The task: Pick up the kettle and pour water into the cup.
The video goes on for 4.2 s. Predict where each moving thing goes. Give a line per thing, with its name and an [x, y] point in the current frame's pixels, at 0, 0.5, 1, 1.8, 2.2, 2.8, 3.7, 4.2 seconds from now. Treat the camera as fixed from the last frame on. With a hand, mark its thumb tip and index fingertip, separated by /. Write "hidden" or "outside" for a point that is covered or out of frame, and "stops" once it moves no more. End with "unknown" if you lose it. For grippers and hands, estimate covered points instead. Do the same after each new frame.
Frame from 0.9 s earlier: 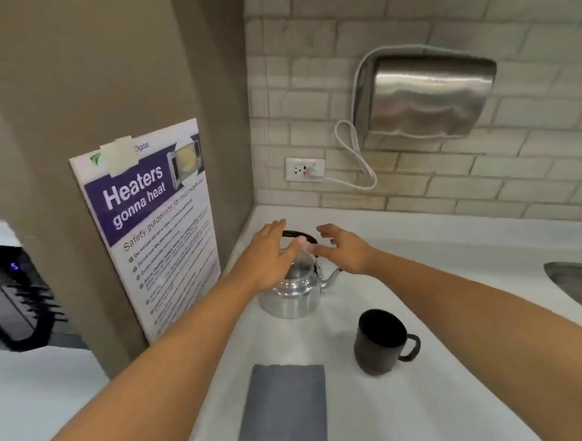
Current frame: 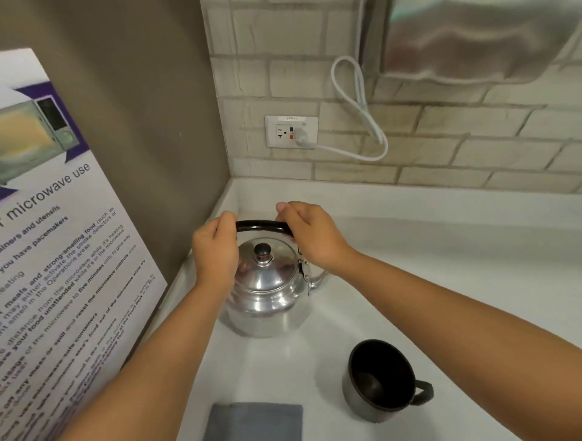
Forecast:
silver kettle with black handle: [266, 286] [245, 331] [250, 380] [276, 383] [281, 376] [286, 376] [285, 395] [278, 406]
left hand: [231, 221]/[225, 242] [217, 232]/[201, 269] [234, 257]/[215, 311] [297, 254]/[283, 303] [323, 246]/[297, 286] [341, 235]/[310, 277] [319, 249]/[290, 289] [277, 260]/[253, 304]
right hand: [281, 201]/[280, 230] [417, 336]/[403, 359] [406, 349]/[427, 386] [406, 346]/[426, 381] [407, 343]/[423, 381] [408, 344]/[428, 383] [407, 343]/[426, 383] [408, 343]/[427, 391]

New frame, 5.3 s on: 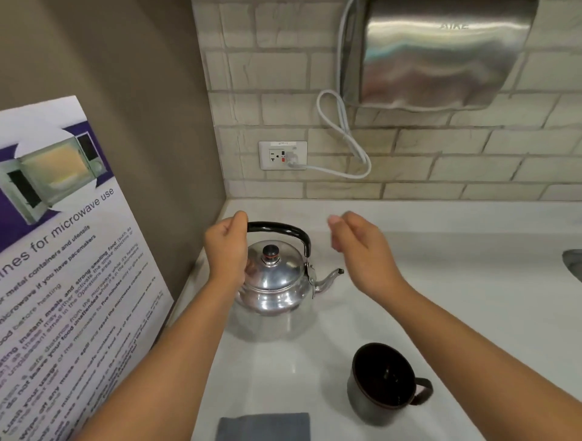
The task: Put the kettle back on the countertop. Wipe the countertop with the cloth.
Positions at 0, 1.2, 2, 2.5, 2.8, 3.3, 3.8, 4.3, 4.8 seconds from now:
gray cloth: [264, 430] [264, 430] [264, 430] outside [276, 359] outside outside [428, 326] [408, 331]
left hand: [244, 218]/[234, 240] [258, 222]/[243, 247] [260, 223]/[247, 240] outside/[273, 424] [309, 372]/[293, 339] outside/[317, 410] outside [344, 435]/[316, 388] [346, 436]/[317, 389]
right hand: [331, 217]/[339, 245] [284, 229]/[294, 247] [317, 223]/[322, 239] [451, 432]/[444, 387] outside/[436, 395] outside/[437, 396] outside/[488, 417] [424, 341]/[415, 310] [419, 360]/[403, 320]

